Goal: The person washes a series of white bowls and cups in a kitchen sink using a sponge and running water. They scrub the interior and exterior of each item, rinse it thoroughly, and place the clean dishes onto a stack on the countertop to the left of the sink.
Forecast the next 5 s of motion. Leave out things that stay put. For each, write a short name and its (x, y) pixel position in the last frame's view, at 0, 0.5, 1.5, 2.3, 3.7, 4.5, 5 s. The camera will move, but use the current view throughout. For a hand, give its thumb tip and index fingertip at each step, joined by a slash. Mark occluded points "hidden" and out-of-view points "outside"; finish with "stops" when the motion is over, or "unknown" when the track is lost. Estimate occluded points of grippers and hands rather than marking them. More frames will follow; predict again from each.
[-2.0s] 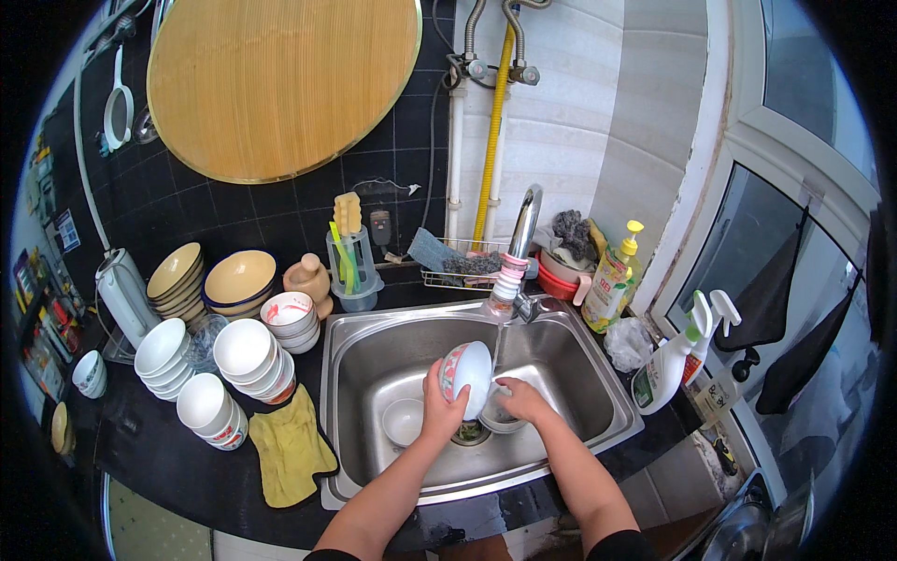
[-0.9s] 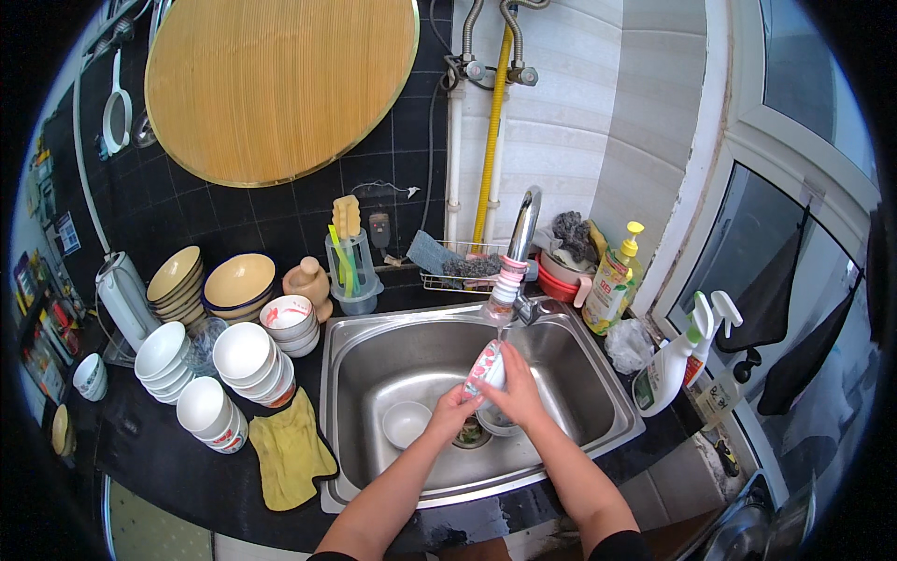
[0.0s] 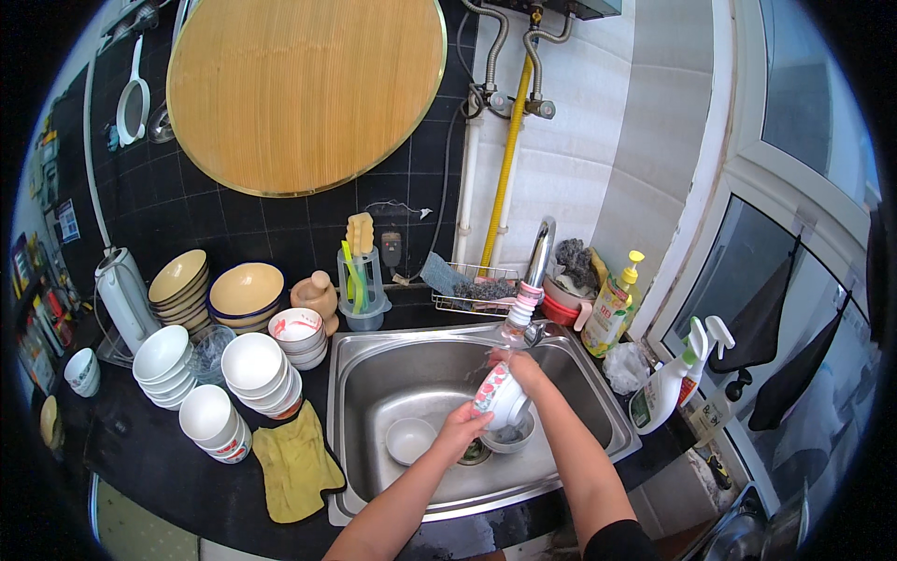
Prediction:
white bowl with pink patterned band: (502, 397) (479, 385) (481, 394) (497, 372) (492, 388) (475, 397) (484, 404)
left hand: (488, 413)/(491, 405) (461, 394)/(471, 386) (478, 408)/(464, 381) (515, 414)/(495, 379) (484, 419)/(478, 390) (455, 398)/(459, 402) (466, 422)/(453, 401)
right hand: (495, 351)/(489, 361) (514, 372)/(494, 377) (491, 392)/(492, 387) (519, 370)/(514, 368) (523, 366)/(505, 369) (475, 420)/(478, 409) (468, 426)/(462, 408)

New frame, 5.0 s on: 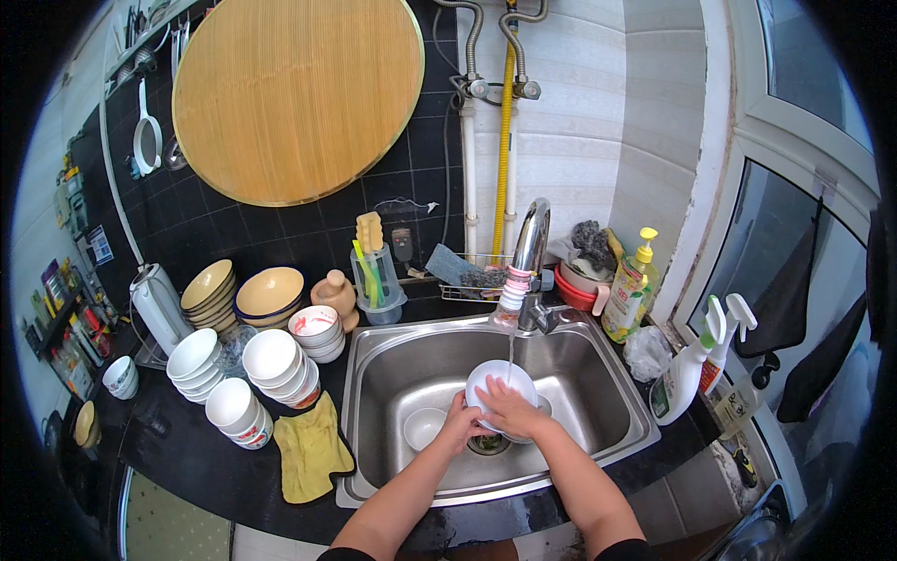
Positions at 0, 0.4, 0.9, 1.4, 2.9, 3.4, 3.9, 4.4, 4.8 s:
white bowl with pink patterned band: (500, 393) (484, 390) (512, 402) (487, 385) (255, 473) (221, 445) (216, 439) (201, 444) (201, 444)
left hand: (481, 411)/(471, 390) (463, 412)/(459, 385) (480, 395)/(492, 405) (481, 409)/(460, 373) (220, 475)/(232, 468) (191, 442)/(201, 448) (194, 433)/(195, 439) (182, 402)/(173, 389) (289, 390)/(287, 373)
right hand: (484, 415)/(479, 398) (514, 389)/(521, 369) (535, 388)/(531, 392) (500, 404)/(495, 399) (460, 410)/(454, 400) (473, 409)/(470, 400) (506, 399)/(501, 390) (526, 440)/(525, 407) (516, 436)/(520, 421)

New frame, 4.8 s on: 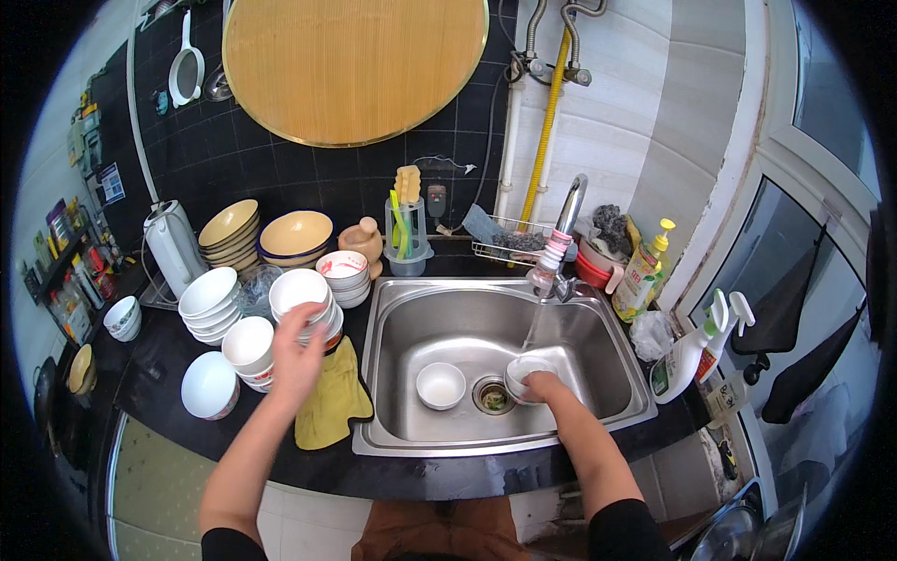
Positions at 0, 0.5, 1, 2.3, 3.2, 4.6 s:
white bowl with pink flowers: (526, 388) (526, 388) (526, 384) (507, 359) (519, 362) (528, 352)
small plain white bowl: (528, 376) (536, 355) (570, 337) (536, 392) stops
left hand: (323, 328)/(323, 310) (491, 389)/(486, 391) (510, 397)/(507, 394) (495, 354)/(480, 354) (499, 348)/(499, 360) (512, 355)/(520, 346)
right hand: (522, 400)/(526, 387) (536, 348)/(538, 350) (560, 342)/(570, 346) (519, 360)/(525, 352) (527, 371)/(529, 364) (557, 335)/(542, 338)

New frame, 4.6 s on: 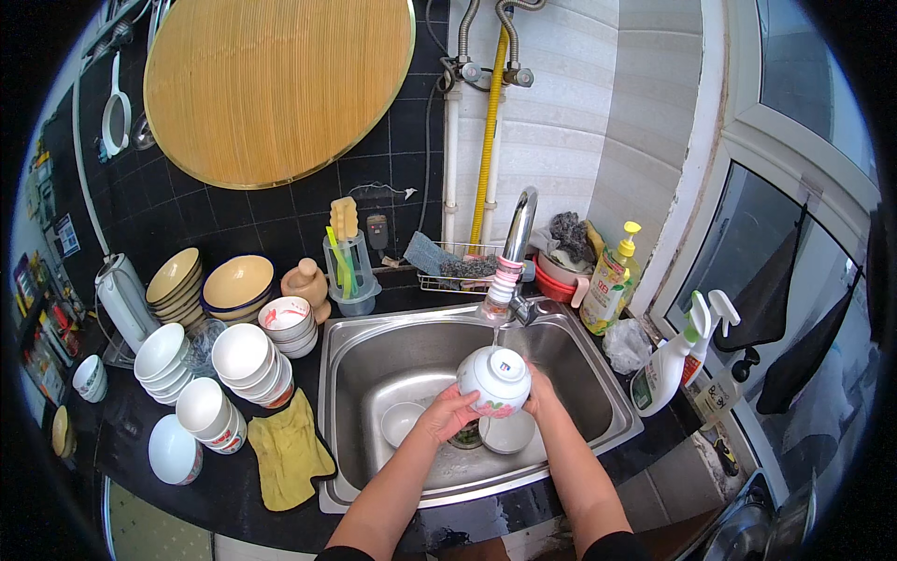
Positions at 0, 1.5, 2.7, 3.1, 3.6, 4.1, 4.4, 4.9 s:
white bowl with pink flowers: (493, 381) (501, 390) (474, 384) (458, 382) (454, 369) (470, 374) (497, 382) (489, 375)
gray dishcloth: hidden (483, 352) (499, 371) (455, 366) (478, 366) hidden hidden hidden
left hand: (475, 390)/(483, 378) (497, 415)/(500, 399) (480, 394)/(478, 379) (454, 379)/(457, 370) (439, 370)/(448, 362) (443, 371)/(454, 364) (468, 378)/(478, 372) (469, 379)/(469, 364)
right hand: (524, 358)/(508, 363) (514, 353)/(497, 355) (499, 368)/(498, 355) (474, 385)/(460, 373) (482, 380)/(474, 368) (504, 366)/(497, 359) (529, 365)/(515, 363) (526, 357)/(513, 361)

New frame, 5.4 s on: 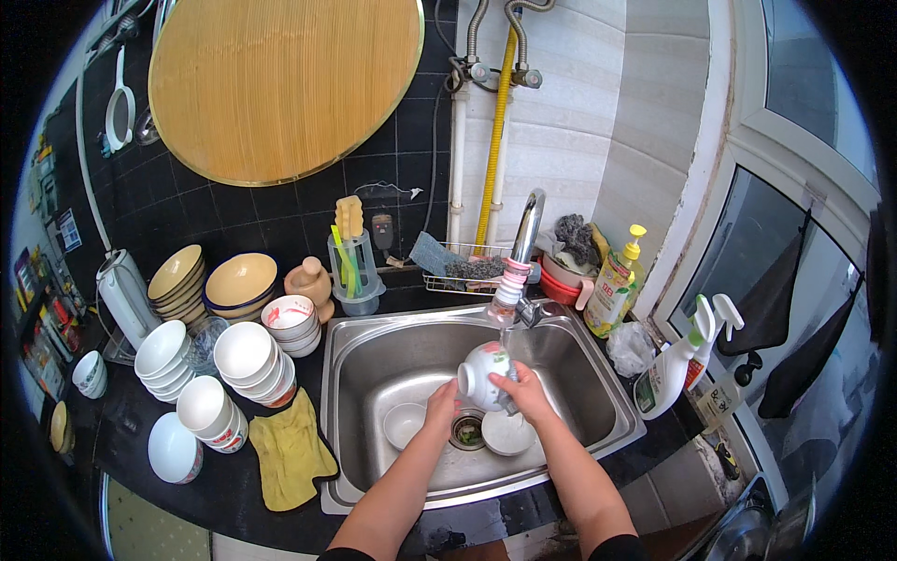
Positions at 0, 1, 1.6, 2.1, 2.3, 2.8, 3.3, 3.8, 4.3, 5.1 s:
white bowl with pink flowers: (486, 377) (481, 385) (490, 404) (501, 391) (500, 388) (474, 375) (406, 376) (349, 374) (283, 382) (162, 426)
small plain white bowl: (507, 432) (507, 432) (507, 432) (507, 432) (507, 432) (509, 430) (506, 426) (497, 403) (486, 408) (484, 418)
left hand: (457, 378)/(461, 378) (465, 401)/(455, 369) (466, 400)/(477, 406) (477, 403)/(480, 366) (484, 401)/(483, 363) (473, 398)/(459, 355) (404, 405)/(393, 359) (349, 406)/(319, 356) (250, 377)/(236, 357) (143, 436)/(153, 435)
right hand: (494, 377)/(493, 367) (485, 406)/(504, 392) (515, 389)/(515, 403) (511, 386)/(511, 384) (504, 386)/(503, 378) (502, 454)/(502, 437) (494, 418)/(501, 406) (507, 363)/(499, 366) (501, 363)/(489, 364) (501, 368)/(495, 371)

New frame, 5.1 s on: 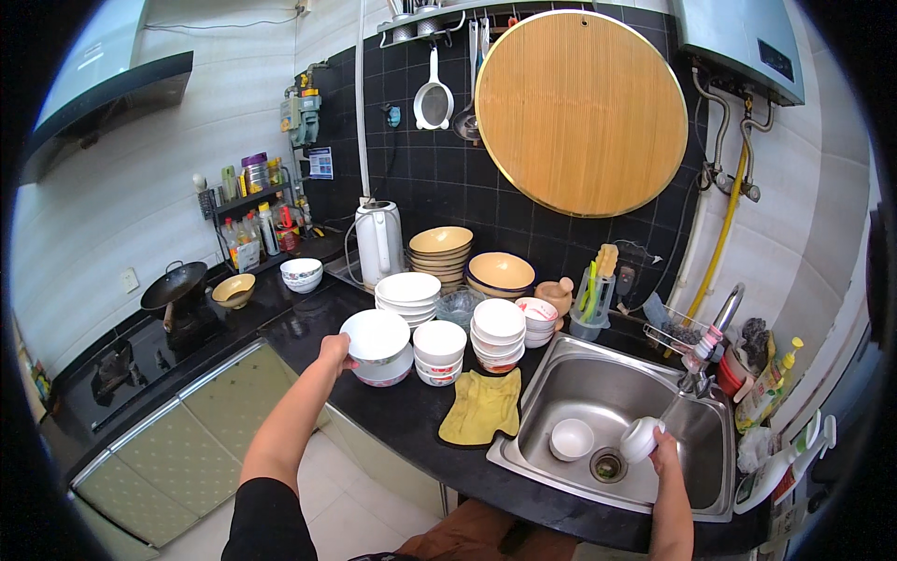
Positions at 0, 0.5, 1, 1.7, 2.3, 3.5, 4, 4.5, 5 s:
small plain white bowl: (642, 439) (642, 438) (648, 430) (656, 423) (661, 422) (640, 415) (645, 438) (654, 423) (634, 416)
gray dishcloth: hidden hidden hidden hidden hidden (632, 414) (658, 408) (652, 409) (646, 410)
left hand: (348, 337)/(355, 342) (352, 355)/(356, 352) (351, 356)/(345, 347) (344, 330)/(336, 314) (600, 402)/(600, 411) (636, 438)/(640, 428) (638, 456)/(647, 446) (643, 432)/(649, 424) (631, 414)/(635, 409)
right hand: (658, 426)/(651, 428) (660, 426)/(653, 428) (670, 423)/(661, 421) (683, 420)/(674, 414) (690, 420)/(677, 410) (637, 430)/(635, 416) (657, 425)/(656, 418) (674, 418)/(663, 412) (642, 423)/(646, 404)

